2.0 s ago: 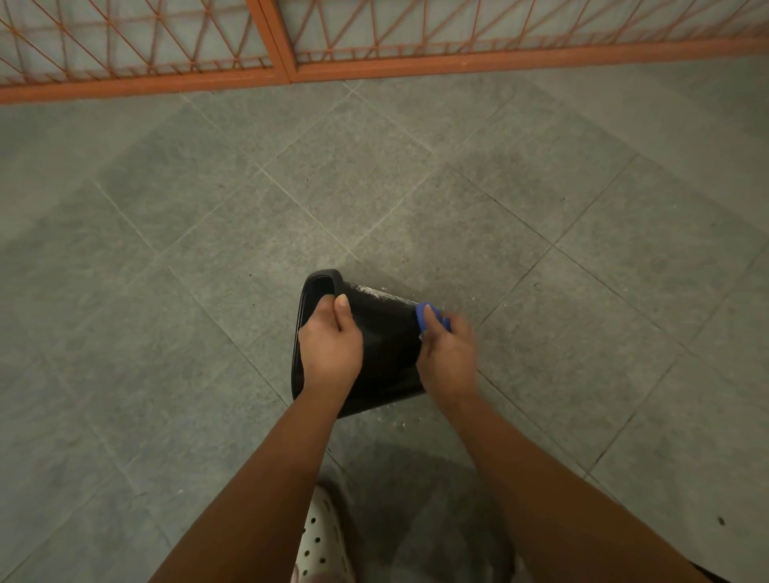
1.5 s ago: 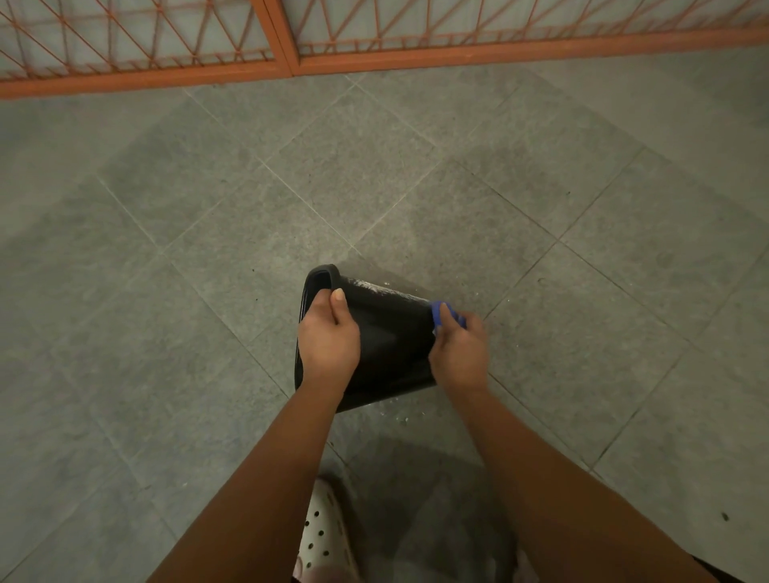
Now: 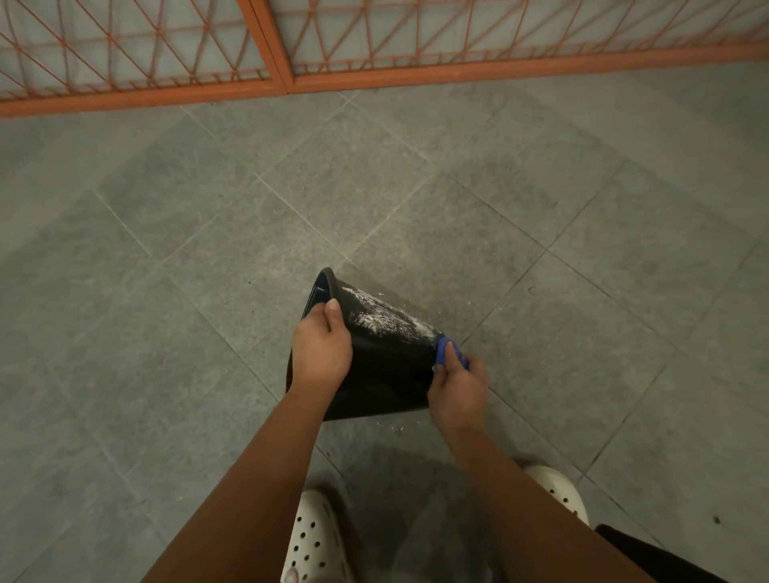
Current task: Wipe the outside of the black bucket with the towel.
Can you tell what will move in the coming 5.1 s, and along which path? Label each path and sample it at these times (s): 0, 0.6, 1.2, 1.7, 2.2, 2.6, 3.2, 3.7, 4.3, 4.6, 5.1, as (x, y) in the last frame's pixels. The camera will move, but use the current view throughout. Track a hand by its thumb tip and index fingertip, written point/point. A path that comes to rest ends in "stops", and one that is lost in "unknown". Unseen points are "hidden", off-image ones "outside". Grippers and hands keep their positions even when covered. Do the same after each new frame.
black plastic bucket: (365, 352) (364, 349) (362, 348) (362, 347) (366, 339) (366, 337) (375, 345) (380, 343) (379, 345) (380, 343) (353, 330)
blue scrub brush: (451, 355) (435, 358) (381, 323) (374, 318) (379, 312) (386, 310) (405, 334) (416, 332) (402, 336) (417, 341) (400, 328)
left hand: (328, 296)/(342, 316) (333, 297)/(352, 312) (337, 303)/(357, 324) (342, 305)/(360, 324) (345, 308)/(364, 324) (350, 308)/(368, 325) (365, 302)/(354, 273) (363, 306)/(351, 279) (362, 310)/(350, 282) (368, 319)/(358, 282) (360, 316)/(348, 275)
right hand: (439, 365)/(452, 342) (425, 377)/(433, 351) (375, 337)/(377, 312) (366, 347)/(358, 311) (371, 324)/(373, 297) (378, 320)/(380, 295) (400, 354)/(400, 321) (408, 347)/(410, 322) (397, 352)/(394, 324) (409, 361)/(410, 331) (393, 342)/(390, 315)

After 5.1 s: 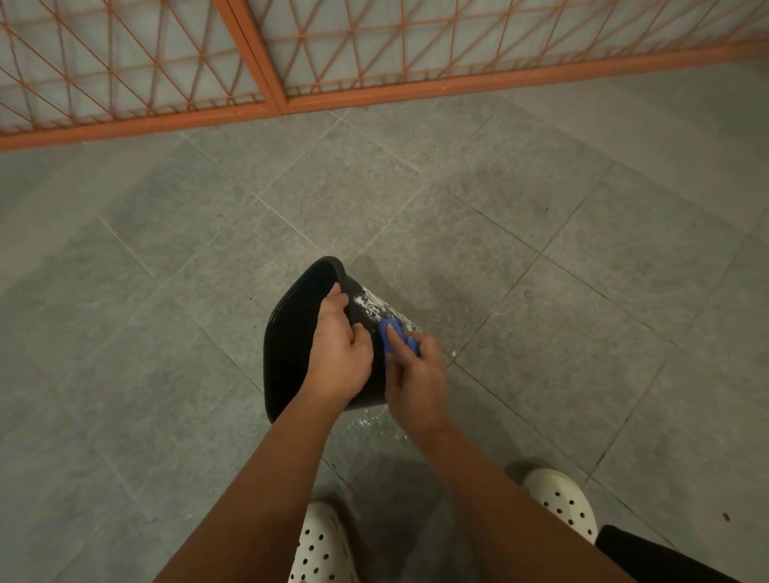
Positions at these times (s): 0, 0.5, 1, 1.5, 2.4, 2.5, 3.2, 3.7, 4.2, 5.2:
black plastic bucket: (351, 341) (340, 342) (332, 351) (338, 355) (344, 351) (343, 351) (335, 355) (337, 354) (313, 352) (340, 364)
blue scrub brush: (396, 338) (390, 348) (362, 349) (376, 347) (397, 354) (380, 351) (405, 365) (400, 366) (380, 365) (397, 356)
left hand: (357, 327)/(344, 288) (367, 322)/(348, 285) (330, 330)/(302, 290) (328, 333)/(307, 301) (360, 332)/(348, 300) (353, 332)/(340, 301) (375, 350)/(362, 313) (379, 352)/(363, 305) (345, 350)/(330, 301) (314, 341)/(298, 305)
right hand: (390, 352)/(387, 325) (380, 362)/(382, 331) (352, 363)/(352, 333) (368, 361)/(363, 334) (388, 367)/(385, 342) (372, 365)/(371, 335) (397, 373)/(398, 353) (391, 377)/(395, 352) (372, 372)/(373, 353) (387, 370)/(390, 348)

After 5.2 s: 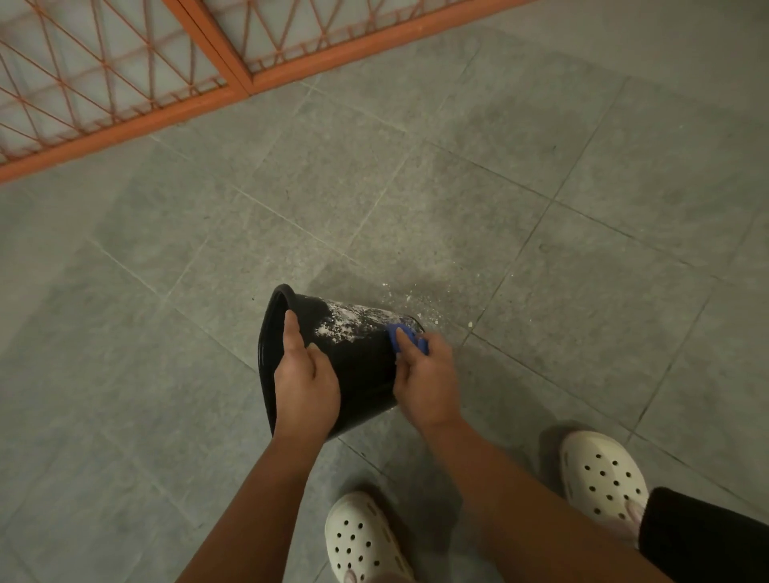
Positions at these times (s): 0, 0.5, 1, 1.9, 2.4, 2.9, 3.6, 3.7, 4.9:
blue scrub brush: (407, 339) (411, 338) (388, 340) (407, 331) (421, 330) (419, 333) (426, 331) (416, 335) (425, 327)
left hand: (312, 341)/(289, 305) (319, 338)/(295, 298) (302, 333)/(280, 298) (305, 331)/(283, 296) (308, 332)/(285, 298) (302, 332)/(282, 298) (303, 332)/(285, 298) (299, 332)/(281, 298) (311, 334)/(294, 295)
right hand: (399, 356)/(398, 331) (400, 349)/(401, 332) (382, 354)/(379, 332) (402, 344)/(399, 319) (416, 339)/(415, 321) (412, 347)/(411, 322) (420, 345)/(419, 318) (407, 346)/(411, 325) (422, 350)/(415, 320)

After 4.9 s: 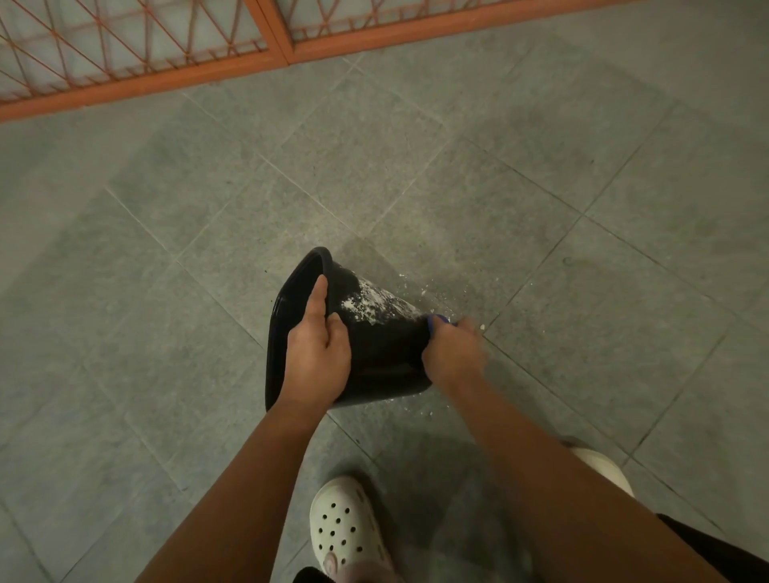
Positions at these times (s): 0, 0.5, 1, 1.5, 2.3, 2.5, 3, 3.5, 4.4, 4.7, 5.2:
black plastic bucket: (356, 333) (349, 336) (350, 336) (345, 334) (363, 348) (367, 347) (366, 342) (373, 342) stops
blue scrub brush: (441, 323) (431, 323) (431, 322) (429, 323) (376, 316) (380, 325) (376, 323) (403, 314) (407, 331) (417, 316) (397, 333)
left hand: (333, 312)/(320, 271) (324, 314)/(311, 275) (327, 314)/(315, 276) (318, 302)/(314, 275) (338, 295)/(338, 279) (344, 301)/(354, 287) (338, 305)/(337, 277) (349, 306)/(341, 269) (356, 304)/(352, 265) (370, 296)/(357, 262) (354, 295)/(344, 263)
right hand: (435, 345)/(431, 315) (428, 343)/(426, 311) (427, 338)/(422, 310) (431, 327)/(428, 313) (370, 337)/(363, 308) (370, 343)/(367, 311) (363, 338)/(359, 312) (398, 329)/(394, 302) (399, 349)/(391, 317) (413, 332)/(404, 304) (387, 354)/(374, 323)

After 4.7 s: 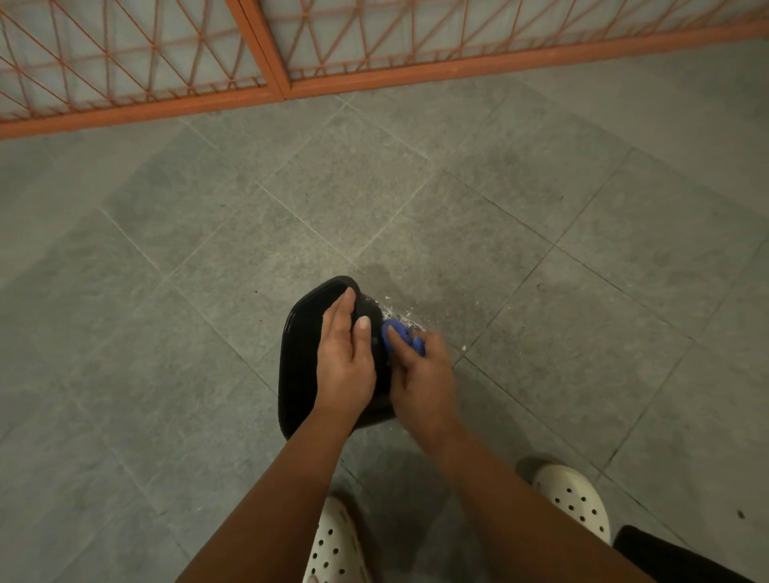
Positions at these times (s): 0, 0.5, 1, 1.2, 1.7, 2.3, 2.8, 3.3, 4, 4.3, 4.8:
blue scrub brush: (402, 337) (383, 352) (403, 334) (395, 347) (398, 328) (394, 328) (405, 326) (415, 335) (406, 332) (398, 333) (414, 342)
left hand: (359, 317)/(348, 286) (345, 316)/(336, 286) (354, 323)/(346, 289) (357, 322)/(351, 287) (355, 325)/(347, 291) (353, 331)/(347, 295) (353, 335)/(345, 297) stops
right hand: (398, 351)/(390, 324) (374, 371)/(362, 342) (396, 349)/(386, 322) (387, 367)/(375, 340) (391, 342)/(386, 314) (386, 343)/(378, 316) (396, 336)/(394, 320) (406, 348)/(407, 328) (398, 350)/(398, 327) (389, 349)/(386, 326) (404, 357)/(403, 334)

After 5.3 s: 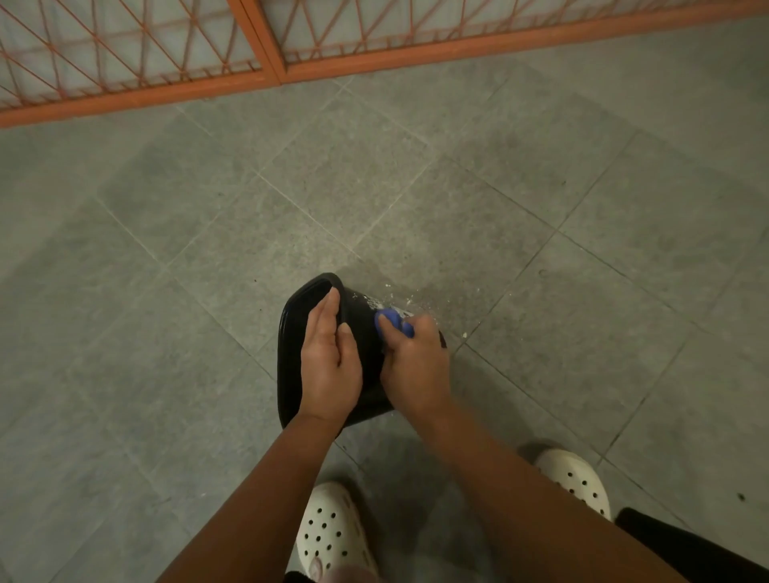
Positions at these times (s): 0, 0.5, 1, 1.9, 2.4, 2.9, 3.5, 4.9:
blue scrub brush: (393, 323) (413, 326) (412, 329) (413, 333) (417, 339) (418, 344) (414, 329) (433, 329)
left hand: (342, 323)/(333, 286) (342, 322)/(333, 285) (347, 321)/(339, 283) (346, 300)/(328, 282) (343, 311)/(318, 283) (335, 311)/(315, 285) stops
right hand: (382, 343)/(382, 317) (403, 339)/(405, 315) (399, 342)/(402, 320) (403, 351)/(408, 323) (418, 352)/(423, 320) (399, 361)/(410, 334) (401, 337)/(410, 319) (423, 351)/(431, 315)

